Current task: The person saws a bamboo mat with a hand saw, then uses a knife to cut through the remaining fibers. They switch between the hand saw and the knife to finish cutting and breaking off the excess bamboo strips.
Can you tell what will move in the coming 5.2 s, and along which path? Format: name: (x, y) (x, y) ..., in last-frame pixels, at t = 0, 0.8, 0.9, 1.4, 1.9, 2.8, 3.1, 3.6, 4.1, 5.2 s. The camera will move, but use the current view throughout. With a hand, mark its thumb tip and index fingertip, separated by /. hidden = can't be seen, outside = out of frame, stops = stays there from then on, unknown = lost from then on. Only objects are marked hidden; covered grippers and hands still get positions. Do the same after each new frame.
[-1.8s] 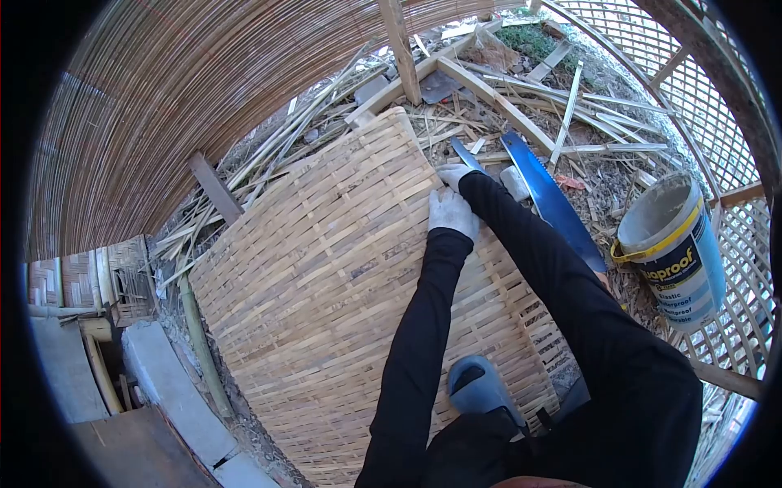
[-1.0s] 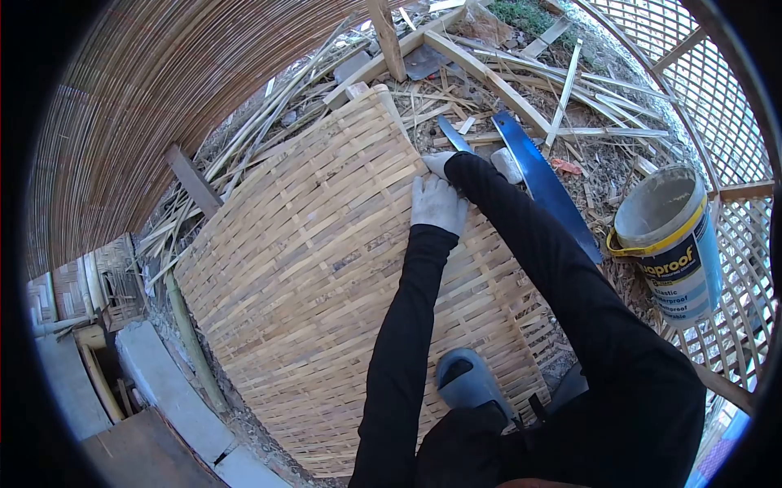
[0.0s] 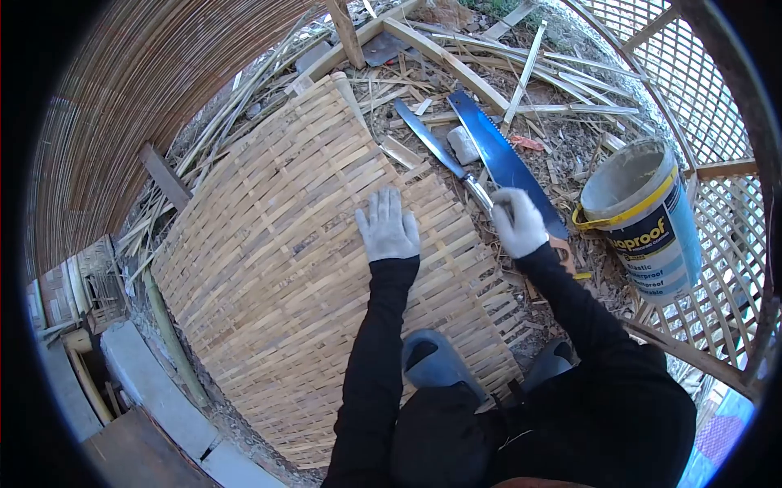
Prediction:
long knife with metal handle: (442, 155) (442, 155) (442, 155) (442, 155) (442, 155) (444, 158) (443, 157) (442, 156) (443, 154) (498, 193)
pale wooden batten: (349, 99) (349, 99) (349, 99) (349, 99) (349, 99) (339, 78) (342, 84) (346, 95) (349, 105) (349, 105)
left hand: (408, 215)/(394, 192) (409, 213)/(395, 190) (409, 212)/(396, 189) (407, 210)/(390, 188) (410, 214)/(392, 190) (370, 91)/(360, 85) (365, 98)/(356, 92) (373, 78)/(369, 80) (427, 174)/(405, 180) (508, 257)/(484, 242)
right hand: (497, 209)/(498, 196) (544, 283)/(554, 264) (547, 283)/(549, 265) (537, 274)/(546, 268) (533, 260)/(540, 245) (472, 202)/(475, 175) (470, 201)/(474, 177) (471, 202)/(476, 177) (473, 197)/(478, 179) (506, 239)/(507, 232)

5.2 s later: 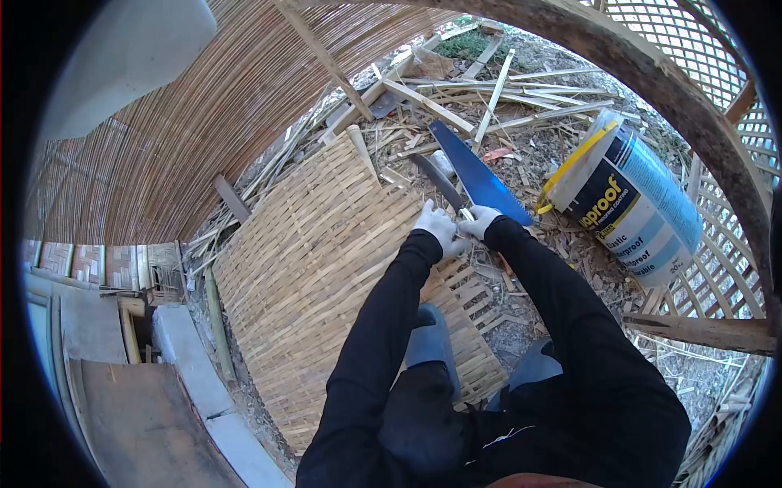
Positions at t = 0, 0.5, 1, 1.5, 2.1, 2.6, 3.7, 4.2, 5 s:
long knife with metal handle: (447, 190) (440, 187) hidden hidden hidden hidden (456, 229) stops
pale wooden batten: (363, 151) (363, 151) (370, 152) (363, 156) (375, 157) (380, 154) hidden hidden hidden
right hand: (458, 226)/(468, 225) (441, 222)/(444, 212) (447, 245)/(448, 233) (445, 246)/(441, 237) (445, 236)/(443, 224) (440, 239)/(434, 226) unknown

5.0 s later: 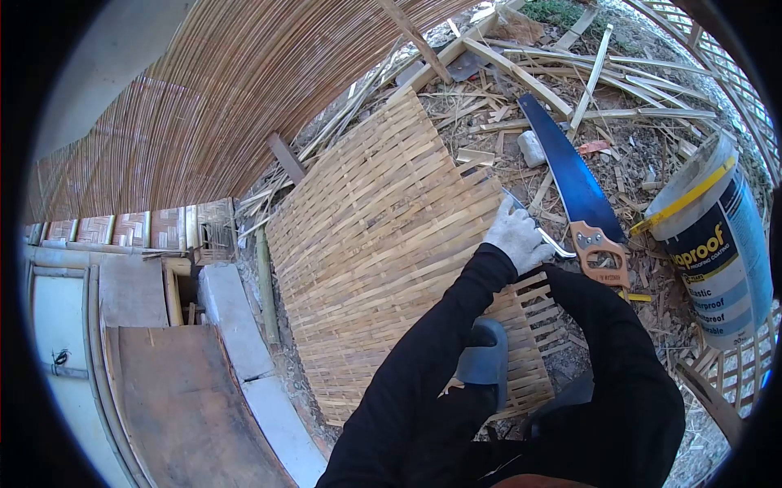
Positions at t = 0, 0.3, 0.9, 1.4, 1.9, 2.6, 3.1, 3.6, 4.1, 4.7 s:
hand saw with blue blade and wooden handle: (577, 189) (577, 189) (577, 189) (577, 189) (581, 190) (584, 170) (496, 209) (505, 225) (501, 217) (492, 201)
left hand: (549, 250)/(528, 244) (548, 252)/(528, 246) (539, 260)/(536, 233) (443, 213)/(425, 198) (452, 197)/(426, 185) (452, 195)/(427, 185) (451, 195)/(428, 185) (455, 195)/(438, 182) stops

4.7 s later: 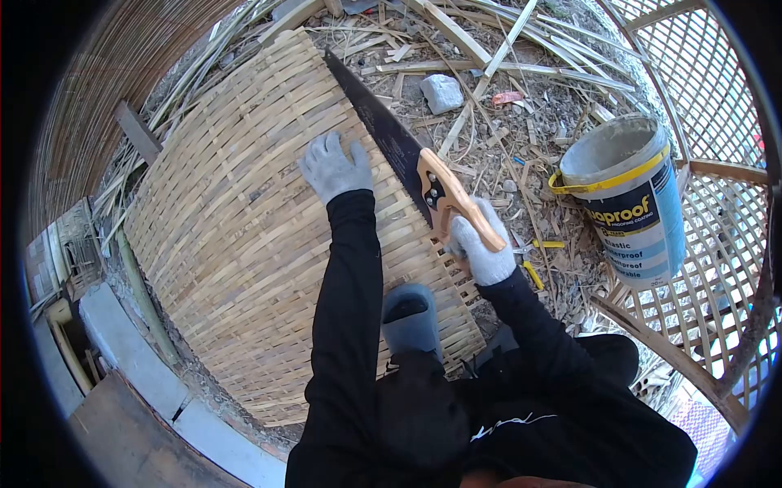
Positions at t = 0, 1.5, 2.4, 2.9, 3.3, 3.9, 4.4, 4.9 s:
hand saw with blue blade and wooden handle: (404, 155) (405, 137) (407, 127) (407, 122) (424, 137) (427, 115) (451, 75) (451, 75)
long knife with metal handle: (452, 186) (452, 186) (452, 186) (452, 186) (452, 186) (445, 180) (438, 174) (431, 157)
left hand: (355, 143)/(337, 135) (354, 129)/(321, 125) stops
right hand: (460, 215)/(458, 206) (495, 220)/(471, 197) (484, 206)/(460, 189) (481, 199)/(459, 184) (503, 238)/(478, 214) (495, 209)/(481, 184) (472, 221)/(470, 191) (468, 194)/(469, 178)

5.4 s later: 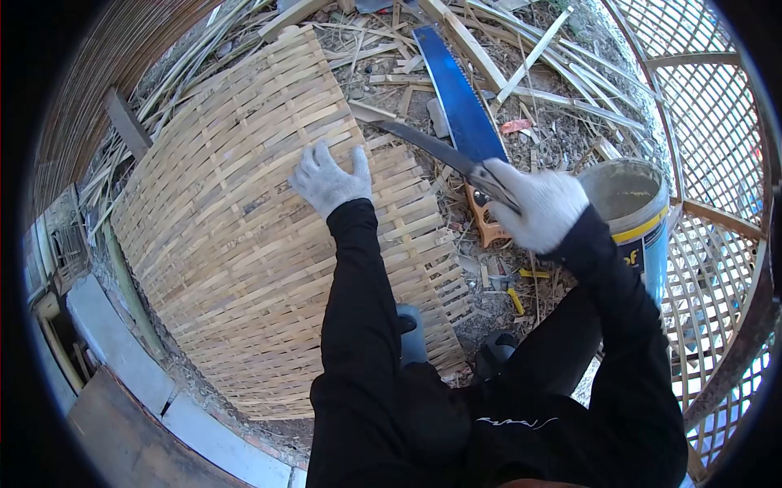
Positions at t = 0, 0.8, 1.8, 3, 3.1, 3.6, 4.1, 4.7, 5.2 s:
hand saw with blue blade and wooden handle: (469, 128) (469, 128) (469, 128) (469, 128) (469, 128) (491, 152) (462, 196) (450, 226) (407, 169)
long knife with metal handle: (450, 155) (430, 127) (397, 141) (533, 115) (521, 113) stops
right hand: (504, 203)/(499, 175) (476, 164)/(484, 151) (458, 181)/(457, 162) (570, 174)/(576, 161) (562, 178)/(575, 163) (491, 236)/(491, 222) (472, 293)/(481, 272) (478, 314)/(483, 276) (442, 240)/(446, 208)

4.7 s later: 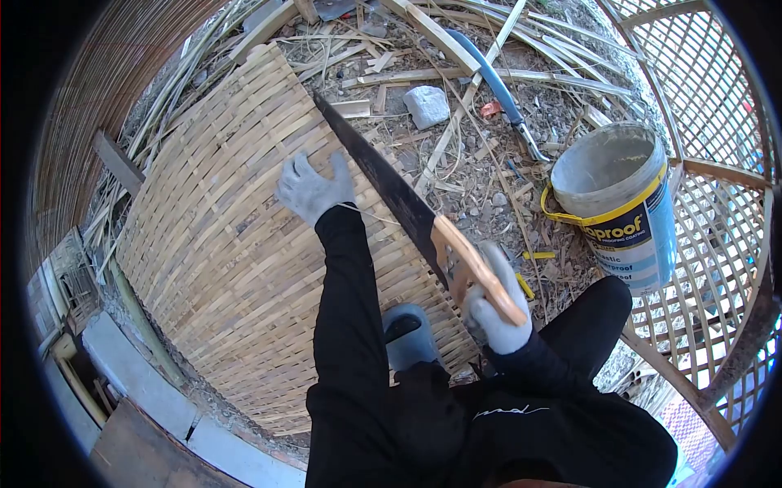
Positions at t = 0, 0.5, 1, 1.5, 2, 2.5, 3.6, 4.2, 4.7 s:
hand saw with blue blade and wooden handle: (413, 213) (371, 166) (424, 229) (415, 228) (415, 223) (418, 221) (395, 193) (395, 191) (404, 199)
right hand: (473, 304)/(476, 264) (425, 232)/(427, 199) (488, 313)/(484, 283) (475, 313)/(472, 276) (476, 304)/(474, 271) (475, 295)/(473, 267) (453, 267)/(451, 234) (454, 265)/(451, 231) (462, 272)/(460, 241)

